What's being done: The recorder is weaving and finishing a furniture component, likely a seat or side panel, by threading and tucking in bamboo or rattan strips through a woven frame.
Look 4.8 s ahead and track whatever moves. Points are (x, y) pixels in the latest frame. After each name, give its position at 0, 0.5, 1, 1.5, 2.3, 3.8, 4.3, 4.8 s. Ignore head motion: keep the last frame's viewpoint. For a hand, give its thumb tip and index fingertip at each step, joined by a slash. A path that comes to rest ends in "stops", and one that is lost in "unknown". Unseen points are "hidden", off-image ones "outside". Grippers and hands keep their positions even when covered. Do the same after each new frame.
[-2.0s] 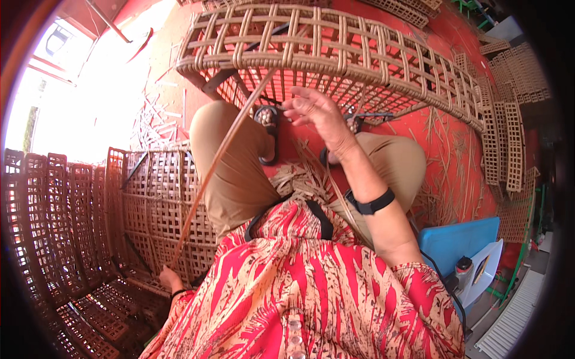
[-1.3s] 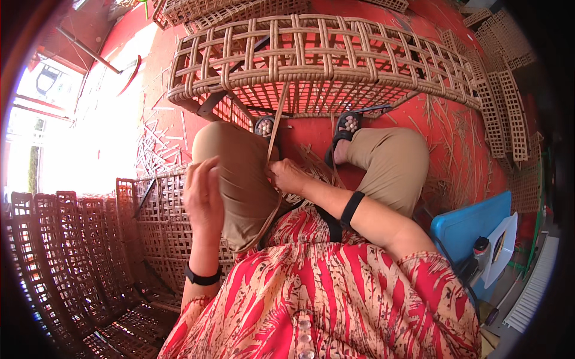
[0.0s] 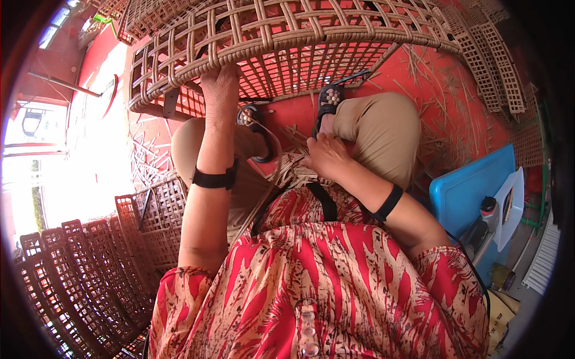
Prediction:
woven rattan panel with metal frame: (283, 49) (306, 27) stops
long tan rattan strip: (277, 148) (252, 157) (289, 64) stops
long tan rattan strip: hidden (341, 129) (394, 164) (391, 102) (462, 55) (383, 113) (426, 108) (443, 47)
left hand: (230, 55)/(238, 68) (244, 71)/(233, 63) (380, 149)/(391, 125) (369, 105)/(343, 113) (382, 98)/(349, 33) (305, 28)/(304, 4) (351, 11)/outside outside
right hand: (306, 161)/(316, 146) (354, 143)/(353, 126) (409, 174)/(398, 134) (397, 124)/(391, 93) (482, 49)/(461, 36) (432, 169)/(431, 163) (438, 175)/(443, 176) (540, 95)/(530, 80)

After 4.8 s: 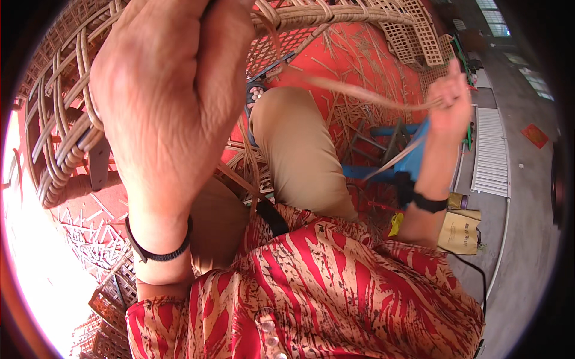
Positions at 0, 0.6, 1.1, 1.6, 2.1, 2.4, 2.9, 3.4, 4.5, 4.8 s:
woven rattan panel with metal frame: (261, 36) (261, 36) (261, 36) (261, 36) (261, 36) (261, 36) (275, 61) (248, 69) (332, 157) (324, 141)
long tan rattan strip: (359, 92) (369, 76) (376, 72) (340, 59) (361, 68) (372, 94) (353, 81) (260, 103) (330, 114) (323, 114)
left hand: outside (210, 176)/(213, 170) (299, 146)/(291, 101) (260, 109)/(255, 106) (221, 148)/(219, 149) (221, 161)/(217, 158) (242, 59)/(226, 38) (215, 108)/(233, 82) (334, 118)/(330, 103) (335, 126)/(317, 121)

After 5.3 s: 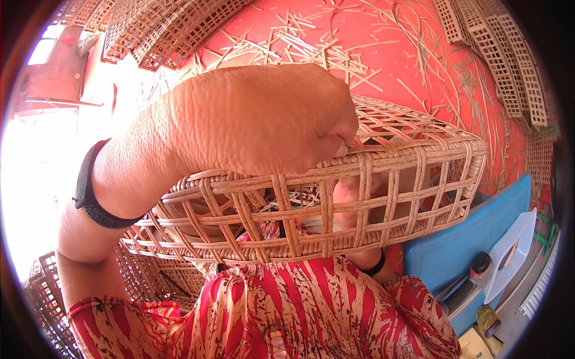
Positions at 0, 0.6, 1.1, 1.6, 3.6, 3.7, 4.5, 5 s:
woven rattan panel with metal frame: (305, 193) (308, 198) (310, 192) (307, 194) (297, 196) (297, 195) (304, 127) (258, 43)
long tan rattan strip: (355, 149) (354, 150) (353, 150) (344, 150) hidden hidden hidden (318, 23)
left hand: (324, 149)/(335, 143) (319, 148)/(322, 142) (311, 145)/(321, 140) (311, 146)/(322, 141) (335, 181)/(343, 171) (337, 185)/(347, 172) (336, 94)/(365, 73) (253, 33)/outside
right hand: (347, 170)/(343, 150) (351, 180)/(348, 155) (341, 168)/(336, 156) (332, 164)/(328, 153) (346, 160)/(340, 139) (348, 160)/(341, 138) (355, 110)/(329, 90) (328, 38)/(326, 53)

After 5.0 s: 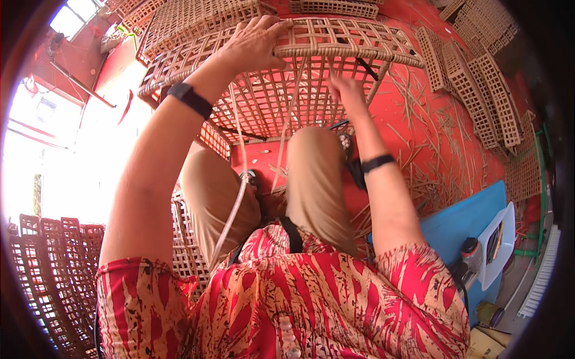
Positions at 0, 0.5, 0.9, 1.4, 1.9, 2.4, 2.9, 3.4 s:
woven rattan panel with metal frame: (279, 81) (285, 72) (284, 75) (284, 76) (285, 79) (283, 81) (288, 74) (281, 82)
long tan rattan strip: (332, 70) (350, 111) (340, 88) (369, 128) (349, 103) (366, 128) (347, 97) (348, 64)
left hand: (289, 67)/(295, 25) (284, 54)/(282, 15) (294, 44)/(293, 8) (304, 45)/(301, 9) (301, 48)/(301, 9) (301, 49)/(300, 14) (299, 51)/(295, 13) (306, 50)/(306, 15)
right hand: (337, 83)/(334, 95) (352, 186)/(361, 183) (333, 28)/(326, 34) (361, 232)/(363, 230) (335, 45)/(335, 45) (367, 208)/(367, 210) (352, 138)/(363, 123) (353, 82)/(349, 84)

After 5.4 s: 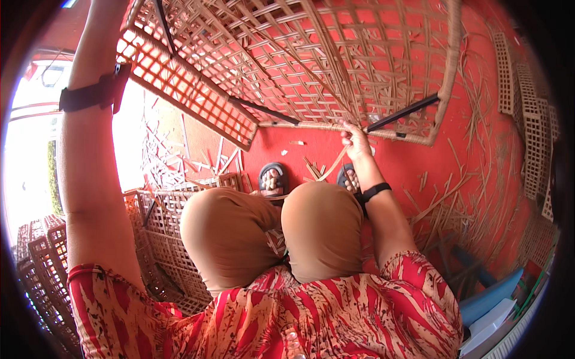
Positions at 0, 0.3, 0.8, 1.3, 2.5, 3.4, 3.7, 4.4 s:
woven rattan panel with metal frame: (301, 63) (262, 36) (235, 89) (225, 136) (246, 102) (224, 123) stops
long tan rattan strip: (287, 58) (309, 9) hidden hidden hidden hidden hidden hidden
long tan rattan strip: (337, 81) (441, 134) (224, 66) (248, 98) (302, 269) (352, 266) (355, 293) (356, 333)
long tan rattan strip: (319, 72) outside hidden hidden hidden hidden hidden hidden
right hand: (346, 122)/(344, 121) (462, 44)/(469, 39) outside (269, 29)/(251, 20) (347, 308)/(359, 309) (409, 316)/(408, 312) outside/(341, 347) unknown

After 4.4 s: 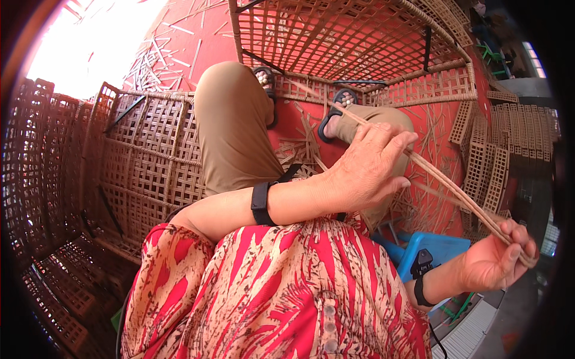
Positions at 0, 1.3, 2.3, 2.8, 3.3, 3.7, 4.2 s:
long tan rattan strip: (449, 184) (455, 177) (320, 121) (443, 214) (421, 73) (401, 83) (453, 99)
left hand: (407, 179)/(414, 142) (405, 162)/(415, 149) (105, 94)/(116, 128) (295, 138)/(292, 123) (392, 117)/(393, 119) (302, 131)/(299, 129) (292, 117)/(289, 110)
right hand: (515, 253)/(531, 241) (508, 200)/(509, 182) (492, 197)/(492, 189) (548, 145)/(548, 133) (466, 41)/(451, 19) (505, 38)/(495, 20) unknown

